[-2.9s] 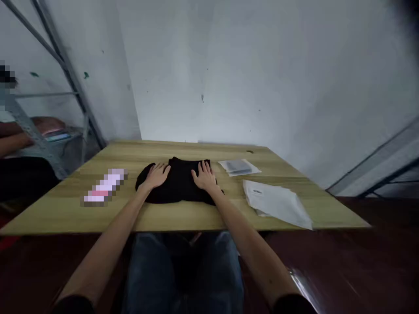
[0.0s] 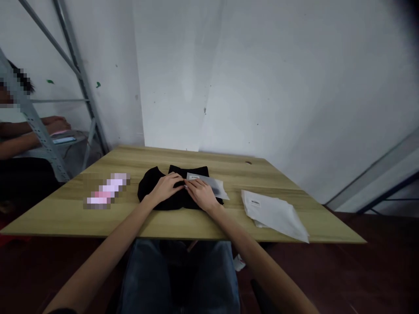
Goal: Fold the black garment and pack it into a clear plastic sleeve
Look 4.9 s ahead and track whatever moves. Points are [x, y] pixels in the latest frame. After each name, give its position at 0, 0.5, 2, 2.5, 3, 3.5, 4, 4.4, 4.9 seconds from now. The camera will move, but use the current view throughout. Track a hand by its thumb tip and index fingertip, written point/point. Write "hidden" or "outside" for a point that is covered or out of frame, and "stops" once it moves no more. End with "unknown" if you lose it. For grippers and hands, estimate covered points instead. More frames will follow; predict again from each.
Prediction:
translucent plastic sleeve: [208, 186] [204, 184] [194, 177] [195, 170] [193, 174] [196, 178] [223, 169] [215, 171] [211, 179]
small black garment: [208, 185] [201, 183] [194, 178] [194, 176] [192, 183] [189, 182] [186, 178] [190, 186] [188, 186]
left hand: [184, 185]/[186, 181] [182, 182]/[186, 183] [180, 173]/[183, 174] [180, 170]/[180, 166] [192, 191]/[192, 176] [185, 183]/[192, 178] [178, 181]/[192, 177] [193, 189]/[196, 180] [199, 192]/[208, 190]
right hand: [187, 187]/[183, 181] [185, 185]/[180, 175] [208, 180]/[204, 175] [216, 178]/[213, 176] [205, 183]/[201, 180] [203, 187]/[198, 183] [222, 175]/[216, 167] [212, 183]/[207, 168] [209, 194]/[201, 180]

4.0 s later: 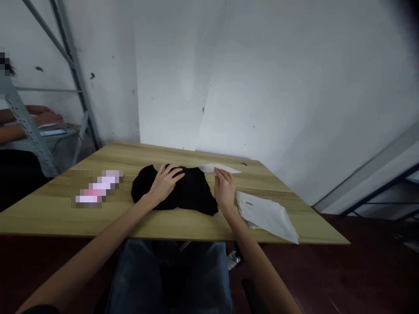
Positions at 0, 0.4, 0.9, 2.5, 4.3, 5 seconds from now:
translucent plastic sleeve: [219, 169] [211, 172] [207, 179] [259, 204] [262, 209] [262, 209]
small black garment: [181, 177] [185, 186] [184, 185] [184, 185] [183, 179] [198, 160]
left hand: [173, 180]/[187, 176] [188, 189]/[192, 180] [194, 192]/[203, 190] [170, 189]/[179, 175] [169, 169]/[168, 166] [195, 165]/[200, 151]
right hand: [218, 175]/[212, 167] [207, 184]/[204, 168] [204, 195]/[196, 180] [276, 195]/[276, 199] [197, 180]/[197, 173] [200, 164]/[201, 149]

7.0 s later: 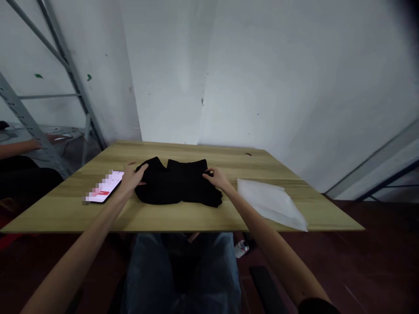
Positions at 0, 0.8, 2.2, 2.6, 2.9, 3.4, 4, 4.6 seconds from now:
small black garment: [177, 181] [181, 183] [189, 169] [183, 177] stops
left hand: [146, 166]/[138, 163] [159, 180]/[152, 179] [173, 152]/[174, 153] [175, 169]/[173, 161] [171, 173]/[167, 165] [173, 172]/[170, 161] [172, 166]/[171, 157] [178, 168]/[173, 155]
right hand: [203, 175]/[204, 172] [213, 179]/[212, 175] [211, 153]/[211, 152] [190, 170]/[195, 163] [187, 172]/[195, 164] [189, 171]/[196, 163] [192, 167]/[194, 157] [189, 174]/[193, 166]

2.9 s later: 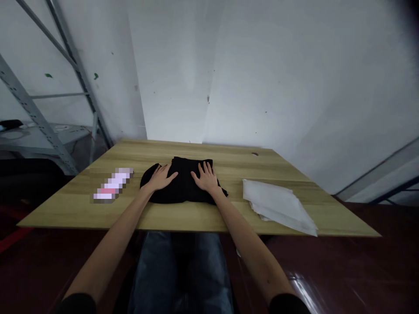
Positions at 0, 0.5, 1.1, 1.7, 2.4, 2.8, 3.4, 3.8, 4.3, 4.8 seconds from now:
left hand: [176, 173]/[172, 164] [178, 172]/[175, 160] [177, 165]/[176, 157] [183, 168]/[178, 155] [180, 174]/[175, 161] [185, 172]/[184, 161] [183, 176]/[179, 165] [182, 176]/[179, 165] [185, 169]/[181, 160] [182, 164]/[180, 155]
right hand: [192, 172]/[200, 164] [194, 171]/[201, 162] [197, 167]/[199, 157] [194, 174]/[198, 166] [193, 183]/[200, 173] [196, 177]/[201, 168] [195, 179]/[202, 170] [194, 179]/[202, 170] [195, 174]/[203, 164] [204, 167]/[207, 159]

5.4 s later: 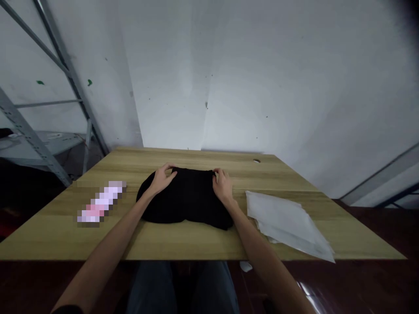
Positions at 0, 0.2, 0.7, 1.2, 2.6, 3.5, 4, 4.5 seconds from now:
small black garment: [191, 188] [191, 188] [191, 196] [183, 199] stops
left hand: [176, 172]/[176, 168] [174, 175]/[174, 168] [165, 193]/[173, 192] [154, 176]/[157, 173] [139, 208]/[142, 206] [140, 193]/[139, 188] [139, 190]/[142, 183] [147, 186]/[137, 179]
right hand: [216, 176]/[213, 172] [217, 177]/[214, 175] [227, 200]/[215, 197] [217, 203]/[207, 199] [231, 220]/[225, 214] [224, 188]/[224, 184] [158, 203]/[172, 185] [159, 202]/[172, 185]

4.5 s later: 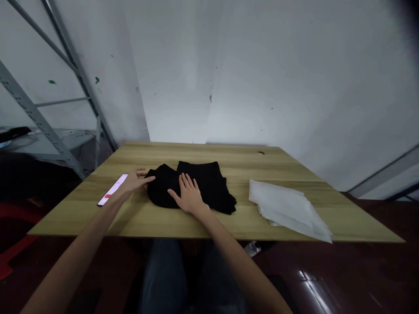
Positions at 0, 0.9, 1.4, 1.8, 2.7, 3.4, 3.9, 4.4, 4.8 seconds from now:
small black garment: [188, 189] [189, 183] [201, 184] [195, 184] [189, 184] [210, 186] [209, 189] [202, 186] [202, 186]
left hand: [156, 176]/[147, 170] [177, 158]/[174, 154] [201, 172]/[199, 168] [185, 166]/[181, 168] [183, 168]/[177, 165] [210, 174]/[209, 166] [201, 176]/[199, 170] [196, 189]/[198, 179] [194, 191]/[201, 181]
right hand: [168, 190]/[179, 175] [167, 191]/[179, 176] [196, 194]/[205, 179] [205, 191]/[209, 177] [177, 193]/[189, 181] [197, 199]/[199, 190] [225, 186]/[219, 179] [199, 193]/[203, 179] [202, 192]/[205, 179]

